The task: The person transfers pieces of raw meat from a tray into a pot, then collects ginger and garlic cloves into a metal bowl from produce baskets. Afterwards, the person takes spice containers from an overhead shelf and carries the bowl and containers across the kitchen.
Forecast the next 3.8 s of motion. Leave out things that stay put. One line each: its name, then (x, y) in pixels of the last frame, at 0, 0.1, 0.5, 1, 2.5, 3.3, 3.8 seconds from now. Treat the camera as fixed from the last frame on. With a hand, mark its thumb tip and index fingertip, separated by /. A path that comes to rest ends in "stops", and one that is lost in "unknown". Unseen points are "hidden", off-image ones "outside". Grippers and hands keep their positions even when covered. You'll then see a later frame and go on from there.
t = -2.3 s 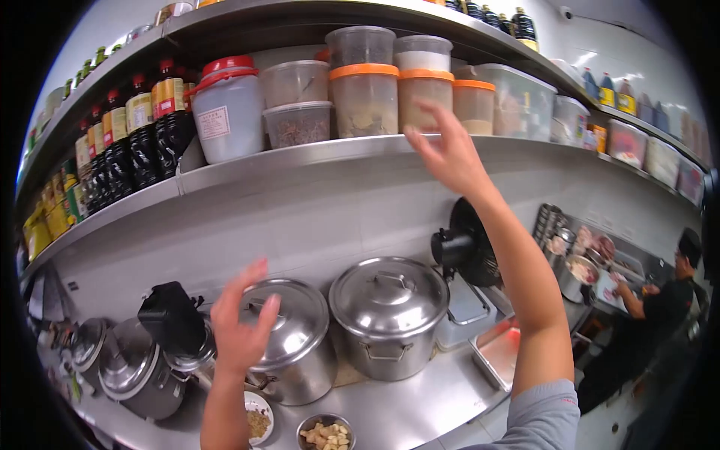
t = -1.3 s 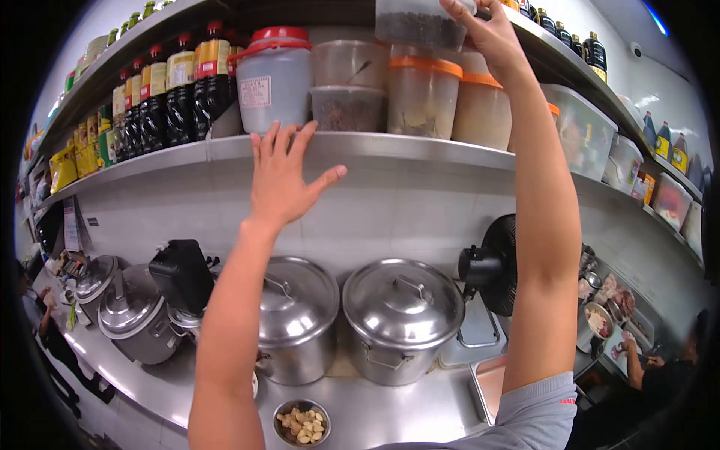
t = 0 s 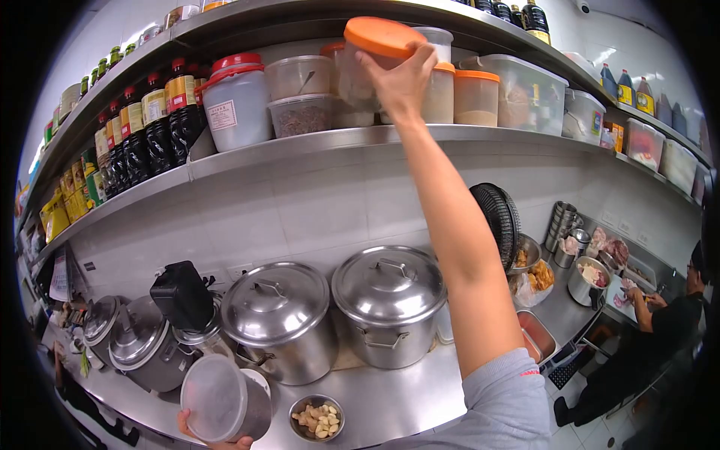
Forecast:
clear plastic tub of dark spice: (225, 402) (217, 407) (239, 392) (333, 390) (385, 388) (383, 385) (378, 391)
tall container with orange lid: (376, 62) (383, 53) (425, 249) (391, 398) (386, 417) (377, 407) (373, 414)
metal bowl of ginger and garlic: (316, 418) (316, 418) (316, 418) hidden (316, 417) (315, 425) (315, 438)
left hand: (248, 441)/(181, 407) (241, 440)/(179, 416) (258, 429)/(201, 404) (349, 421)/(298, 402) (308, 435)/(292, 433) (317, 445)/(313, 443) outside
right hand: (361, 59)/(412, 44) (374, 47)/(431, 35) (445, 268)/(479, 206) (394, 419)/(411, 390) (411, 402)/(413, 401) (407, 392)/(402, 397) (401, 397)/(399, 393)

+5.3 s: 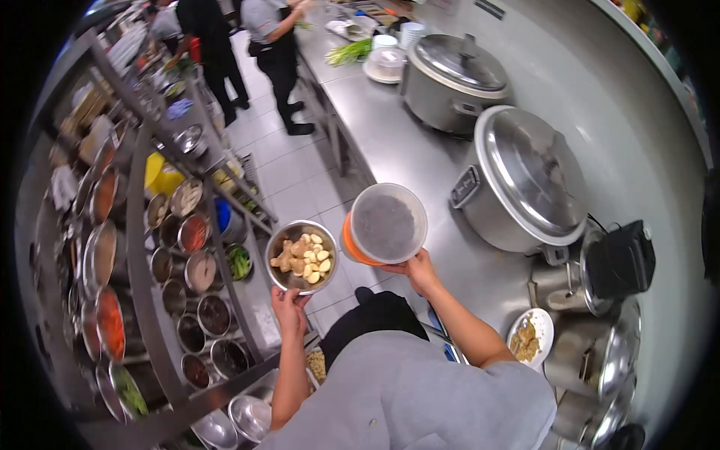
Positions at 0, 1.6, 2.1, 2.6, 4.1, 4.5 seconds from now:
clear plastic tub of dark spice: (387, 223) (550, 335) (550, 335) (550, 335) (501, 297) (545, 313)
tall container with orange lid: (352, 238) hidden (484, 319) stops
clear plastic tub of white powder: hidden hidden hidden hidden (564, 340) (514, 335)
metal bowl of ginger and garlic: (302, 256) hidden hidden hidden (499, 288) (499, 288)

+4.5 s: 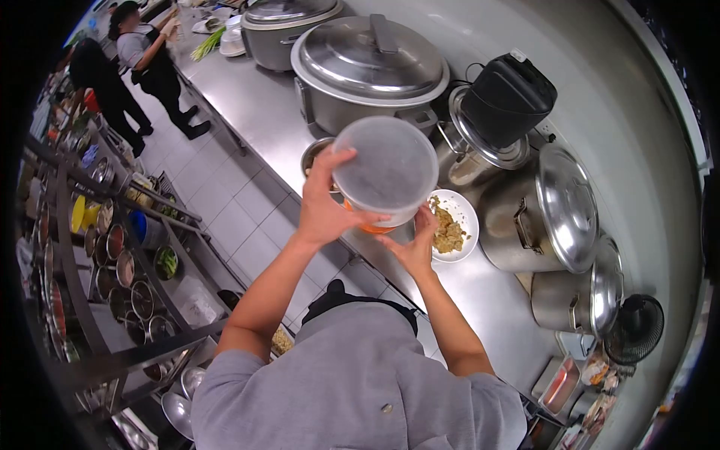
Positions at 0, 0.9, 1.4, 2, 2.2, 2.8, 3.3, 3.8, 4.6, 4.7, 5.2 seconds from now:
clear plastic tub of dark spice: (384, 166) (398, 179) (398, 175) (426, 278) hidden hidden hidden hidden hidden hidden hidden
tall container with orange lid: (371, 227) (371, 227) (371, 227) (371, 227) (371, 227) (371, 227) (375, 224) (355, 252) (226, 200) (214, 194) (167, 173)
clear plastic tub of white powder: (388, 214) (378, 194) (378, 194) (378, 194) (378, 194) (378, 194) (380, 189) (348, 213) (179, 240) (169, 231) (133, 170)
metal bowl of ginger and garlic: (314, 159) (314, 159) (325, 169) (349, 229) (429, 292) (452, 294) (454, 285) (444, 268) (261, 166) (244, 154) (179, 107)
left hand: (381, 217)/(347, 153) (311, 189)/(303, 186) (313, 181)/(310, 189) (276, 244)/(269, 252) (375, 294)/(369, 296) (365, 242)/(359, 243) (361, 212)/(353, 216) (329, 236)/(325, 227) (183, 264)/(183, 259) (173, 253)/(173, 249) (133, 190)/(137, 187)
right hand: (384, 231)/(421, 209) (452, 202)/(438, 193) (434, 189)/(425, 196) (456, 297)/(451, 295) (430, 314)/(428, 311) (451, 311)/(451, 302) (452, 305)/(454, 293) (449, 291)/(453, 279) (296, 181)/(291, 178) (278, 170)/(274, 167) (205, 116)/(203, 118)

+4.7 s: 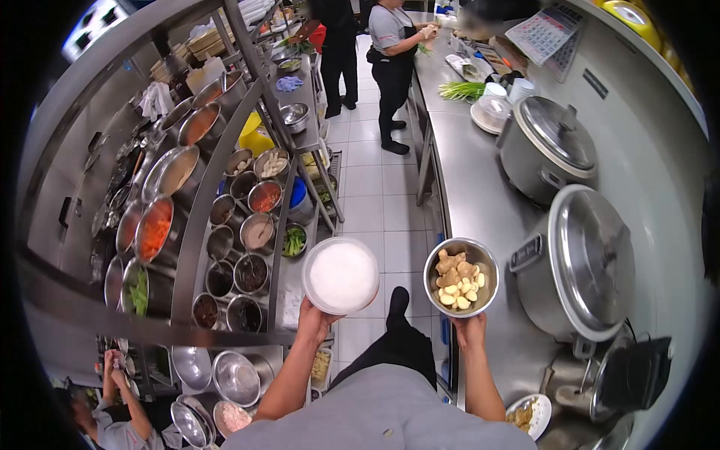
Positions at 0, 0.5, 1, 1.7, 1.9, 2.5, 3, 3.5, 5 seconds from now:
tall container with orange lid: (396, 262) (363, 191) (344, 125) (331, 78) (333, 70) hidden hidden hidden hidden
clear plastic tub of white powder: (340, 276) (335, 163) (333, 96) (316, 60) (318, 54) (338, 36) (355, 27) (352, 23) (309, 26)
metal bowl of ginger and garlic: (460, 278) (423, 163) (380, 89) (335, 48) (338, 42) (361, 31) (374, 26) (368, 19) (314, 22)
left hand: (327, 292)/(327, 284) (322, 182)/(326, 180) (326, 108)/(324, 109) (312, 68)/(311, 70) (315, 61)/(313, 63) (333, 41)/(332, 42) (349, 30)/(348, 32) (348, 27)/(346, 28) (312, 27)/(310, 29)
right hand: (468, 303)/(466, 294) (435, 176)/(431, 175) (388, 95)/(386, 97) (343, 54)/(341, 55) (343, 48)/(342, 48) (362, 36)/(361, 37) (375, 30)/(374, 31) (372, 21)/(371, 22) (320, 21)/(318, 22)

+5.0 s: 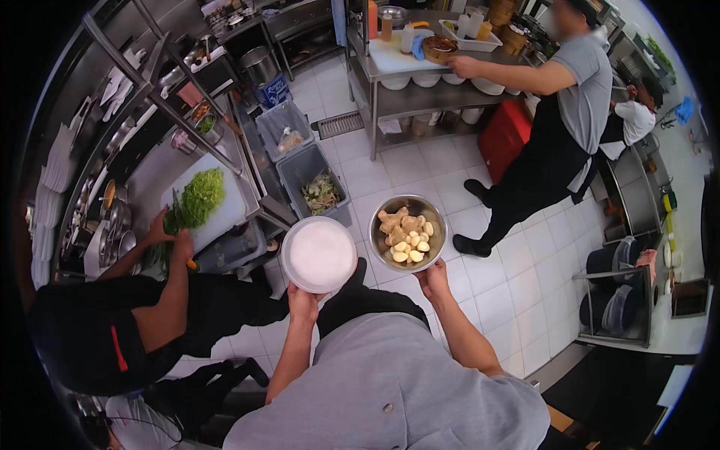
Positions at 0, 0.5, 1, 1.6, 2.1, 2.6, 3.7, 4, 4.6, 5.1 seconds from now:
tall container with orange lid: hidden hidden hidden hidden (340, 184) (365, 176) hidden hidden (324, 142) (322, 112)
clear plastic tub of white powder: (318, 254) (308, 207) (317, 187) (309, 179) (312, 172) (335, 166) (313, 186) (294, 173) (298, 141) (298, 112)
metal bowl of ginger and garlic: (407, 233) (393, 197) (398, 193) (386, 178) (387, 161) (417, 166) (386, 160) (360, 142) (369, 121) (363, 97)
left hand: (309, 272)/(307, 263) (297, 225)/(296, 217) (300, 198)/(300, 192) (294, 188)/(293, 183) (297, 186)/(300, 179) (324, 182)/(326, 174) (307, 199)/(302, 195) (284, 185)/(282, 182) (295, 152)/(294, 150) (298, 121)/(298, 120)
right hand: (422, 255)/(418, 249) (406, 216)/(404, 211) (405, 214)/(405, 210) (394, 200)/(395, 194) (401, 180)/(398, 176) (430, 184)/(428, 180) (401, 171)/(397, 169) (373, 153)/(371, 152) (383, 128)/(380, 127) (378, 102)/(374, 102)

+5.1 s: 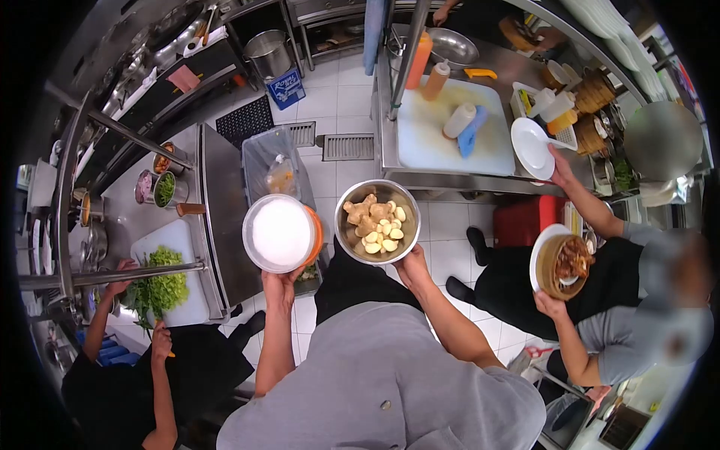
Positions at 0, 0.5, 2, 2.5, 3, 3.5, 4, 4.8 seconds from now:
tall container with orange lid: (313, 236) hidden (349, 234) (407, 220) (463, 206) (512, 194) hidden hidden
clear plastic tub of white powder: (279, 233) (268, 161) (318, 216) (396, 202) (494, 192) (483, 195) (323, 184) (279, 143)
metal bowl of ginger and garlic: (377, 222) (353, 157) (426, 215) (490, 231) (548, 235) (550, 202) (428, 172) (389, 141)
left hand: (277, 256)/(278, 246) (256, 178)/(258, 173) (310, 235)/(313, 228) (375, 204)/(379, 199) (480, 191)/(481, 187) (475, 199)/(464, 193) (307, 202)/(302, 193) (268, 154)/(267, 149)
right hand: (395, 242)/(392, 235) (367, 168)/(369, 161) (441, 239)/(436, 232) (490, 254)/(488, 245) (547, 254)/(546, 247) (563, 214)/(558, 206) (449, 177)/(438, 173) (406, 144)/(405, 144)

